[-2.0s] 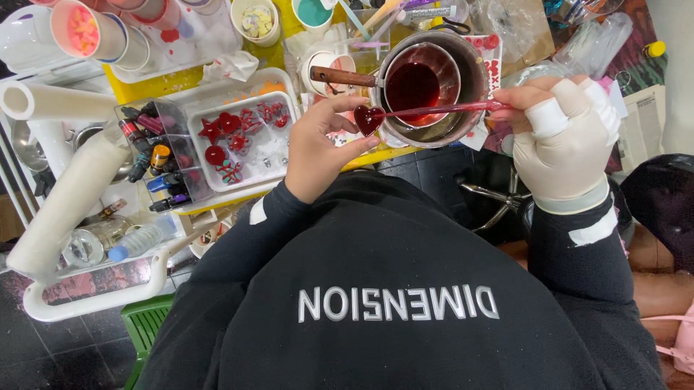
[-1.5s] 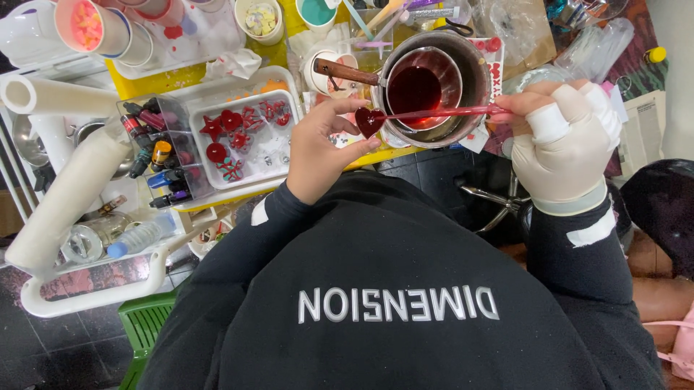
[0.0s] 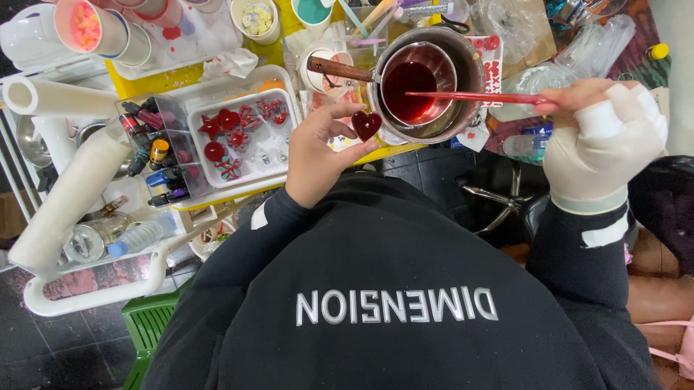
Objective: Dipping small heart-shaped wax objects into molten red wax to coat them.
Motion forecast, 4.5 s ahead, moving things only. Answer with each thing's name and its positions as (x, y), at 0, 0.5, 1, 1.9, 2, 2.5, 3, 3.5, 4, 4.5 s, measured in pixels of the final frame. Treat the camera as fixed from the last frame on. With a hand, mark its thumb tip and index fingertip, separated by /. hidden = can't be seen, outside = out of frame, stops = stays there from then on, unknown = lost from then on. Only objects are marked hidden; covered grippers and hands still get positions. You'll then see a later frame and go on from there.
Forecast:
heart-shaped mold with red wax: (367, 125) (355, 121) (330, 120) (331, 120) (331, 120) (335, 120) (340, 121) (354, 119) (376, 116) (383, 120)
red-stained plastic pipette: (481, 97) (454, 104) (445, 104) (441, 103) (441, 103) (443, 103) (444, 100) (457, 96) (494, 91) (467, 116)
left hand: (373, 146)/(359, 107) (363, 144)/(348, 106) (341, 144)/(322, 103) (341, 145)/(324, 105) (342, 144)/(323, 104) (345, 145)/(327, 105) (349, 144)/(333, 102) (361, 142)/(347, 100) (382, 139)/(370, 97) (389, 145)/(376, 102)
right hand: (553, 108)/(550, 104) (505, 101)/(500, 106) (482, 100)/(485, 102) (476, 99)/(483, 100) (476, 99)/(481, 100) (474, 99)/(482, 97) (480, 102)/(483, 93) (506, 100)/(506, 90) (561, 108)/(566, 93) (529, 120)/(529, 107)

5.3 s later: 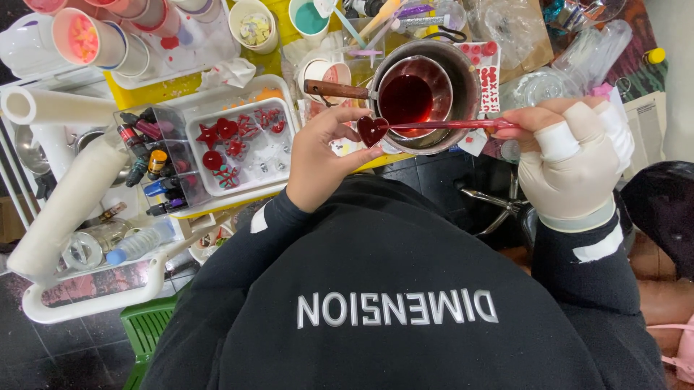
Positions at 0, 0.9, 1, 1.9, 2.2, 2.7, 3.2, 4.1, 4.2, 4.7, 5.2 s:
red-stained plastic pipette: (453, 125) (449, 127) (448, 127) (473, 109) (457, 109) (441, 116) (441, 114) (440, 112) (440, 112) (445, 111) (476, 92)
right hand: (521, 121)/(512, 119) (515, 121)/(508, 120) (515, 121)/(510, 120) (545, 115)/(547, 119) (507, 112)/(514, 112) (474, 110)/(481, 111) (465, 110)/(479, 113) (470, 114)/(480, 108) (469, 113)/(480, 107) (486, 111)/(484, 105) (526, 108)/(531, 96)

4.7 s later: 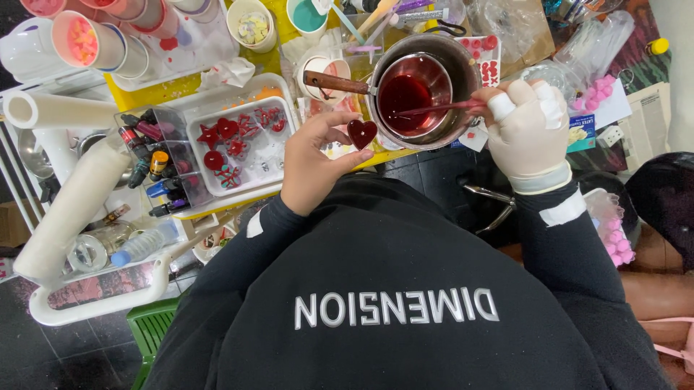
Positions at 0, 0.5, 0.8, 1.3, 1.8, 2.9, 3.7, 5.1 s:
heart-shaped mold with red wax: (362, 133) (371, 125) (375, 122) (385, 110) (384, 113) (379, 117) stops
red-stained plastic pipette: (442, 107) (473, 88) (476, 89) (475, 108) (468, 109) (461, 111) (457, 114) (450, 125)
left hand: (368, 153)/(353, 116) (378, 147)/(365, 109) (382, 144)/(368, 105) (391, 136)/(379, 92) (390, 139)/(377, 95) (388, 142)/(374, 99) (385, 144)/(369, 101) (383, 144)/(368, 102)
right hand: (484, 107)/(482, 101) (524, 103)/(529, 91) (520, 98)/(529, 92) (546, 121)/(551, 108) (535, 118)/(532, 103) (525, 118)/(525, 109) (520, 119)/(522, 110) (503, 129)/(510, 120)

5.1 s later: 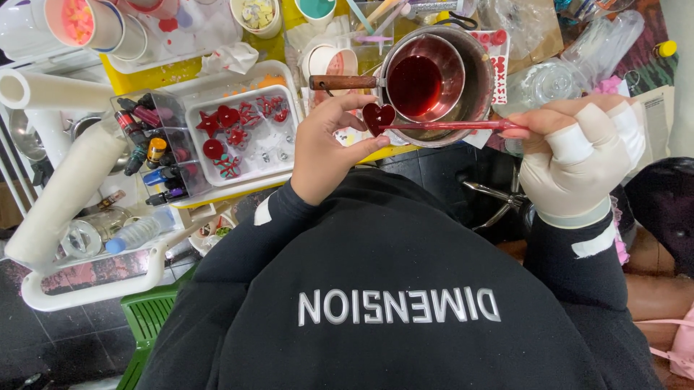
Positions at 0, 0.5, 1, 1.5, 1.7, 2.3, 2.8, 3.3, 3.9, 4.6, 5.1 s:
heart-shaped mold with red wax: (378, 118) (379, 119) (380, 119) (378, 119) (375, 118) (360, 119) (355, 122) (342, 126) (342, 124) (331, 127) (316, 130)
red-stained plastic pipette: (455, 126) (463, 114) (461, 116) (459, 117) (486, 102) (453, 90) (442, 88) (444, 96) (451, 95) (413, 101) (413, 101)
left hand: (385, 142)/(371, 98) (386, 141)/(371, 99) (385, 144)/(372, 100) (385, 143)/(370, 101) (383, 142)/(368, 98) (369, 142)/(352, 101) (364, 144)/(347, 103) (354, 149)/(333, 111) (352, 146)/(333, 107) (342, 150)/(322, 111) (328, 152)/(305, 112)
right hand: (510, 131)/(517, 122) (533, 122)/(536, 120) (531, 127)/(533, 121) (535, 129)/(538, 127) (558, 119)/(564, 119) (499, 87)/(509, 87) (490, 96)/(500, 92) (479, 104)/(489, 96) (473, 109)/(494, 74) (482, 112)/(503, 93) (328, 153)/(343, 93)

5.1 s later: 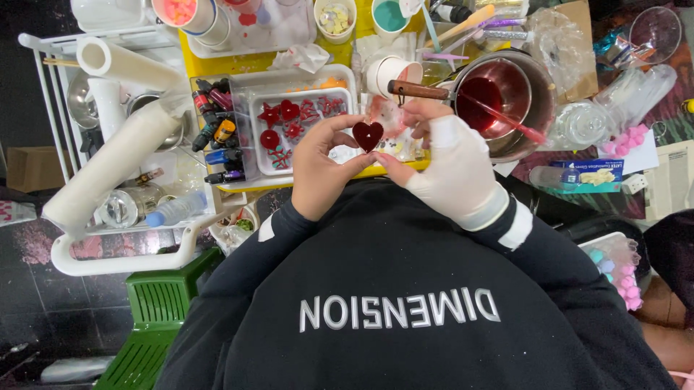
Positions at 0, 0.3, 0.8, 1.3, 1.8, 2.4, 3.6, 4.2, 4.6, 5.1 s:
heart-shaped mold with red wax: (368, 135) (363, 133) (368, 135) (368, 134) (377, 126) (383, 127) (377, 132) (350, 133) (344, 132) (343, 133)
left hand: (375, 158)/(360, 118) (368, 155)/(359, 118) (373, 152)/(364, 117) (371, 152)/(362, 114) (344, 160)/(345, 146) (342, 152)/(344, 141) (334, 154)/(322, 136) (297, 152)/(288, 133) stops
right hand: (381, 158)/(408, 104) (356, 152)/(372, 100) (355, 147)/(371, 104) (359, 144)/(372, 109) (367, 134)/(380, 102) (374, 134)/(389, 103) (370, 140)/(381, 108) (346, 140)/(353, 115) (341, 138)/(348, 114) (342, 138)/(347, 116)

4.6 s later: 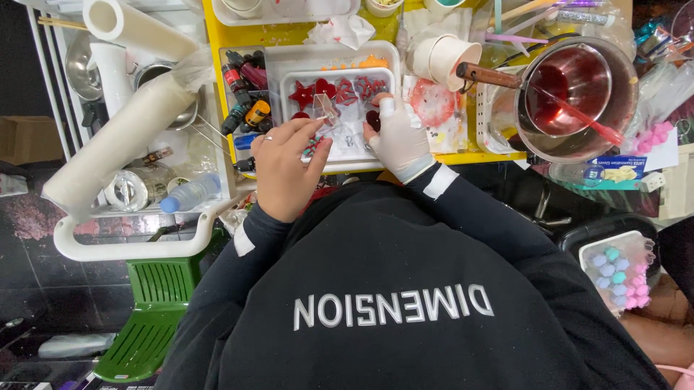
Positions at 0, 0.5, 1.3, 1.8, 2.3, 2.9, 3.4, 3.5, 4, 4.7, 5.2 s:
heart-shaped mold with red wax: (374, 120) (372, 121) (374, 123) (388, 115) (388, 115) (388, 115) (388, 115) (388, 115) (388, 115) hidden hidden
red-stained plastic pipette: (577, 115) (577, 115) (577, 115) (577, 115) (577, 115) (577, 115) (577, 115) (588, 104) (582, 106) (584, 106) (584, 83)
small clear plastic mold: (324, 108) (328, 108) (331, 109) (341, 106) (406, 125) (457, 145) (524, 143) (538, 143) (606, 141) hidden hidden
small steel saucepan with wooden handle: (568, 90) (568, 90) (568, 90) (568, 90) (568, 90) (568, 90) (568, 90) (568, 90) (568, 90) (568, 90) (557, 75)
left hand: (328, 144)/(320, 122) (331, 142)/(323, 120) (334, 144)/(327, 119) (342, 140)/(338, 117) (398, 147)/(400, 129) (450, 175)/(450, 128) (454, 154)/(450, 114) (442, 146)/(436, 113) (426, 136)/(421, 103) (463, 62)/(430, 12) (452, 65)/(449, 51)
right hand: (366, 126)/(376, 101) (366, 126)/(374, 103) (366, 129)/(377, 104) (458, 127)/(442, 108) (476, 140)/(466, 139) (465, 170)/(452, 119) (551, 156)/(550, 145) (585, 137)/(597, 135) (574, 144)/(605, 126) (592, 123)/(605, 107) (610, 110)/(608, 90)

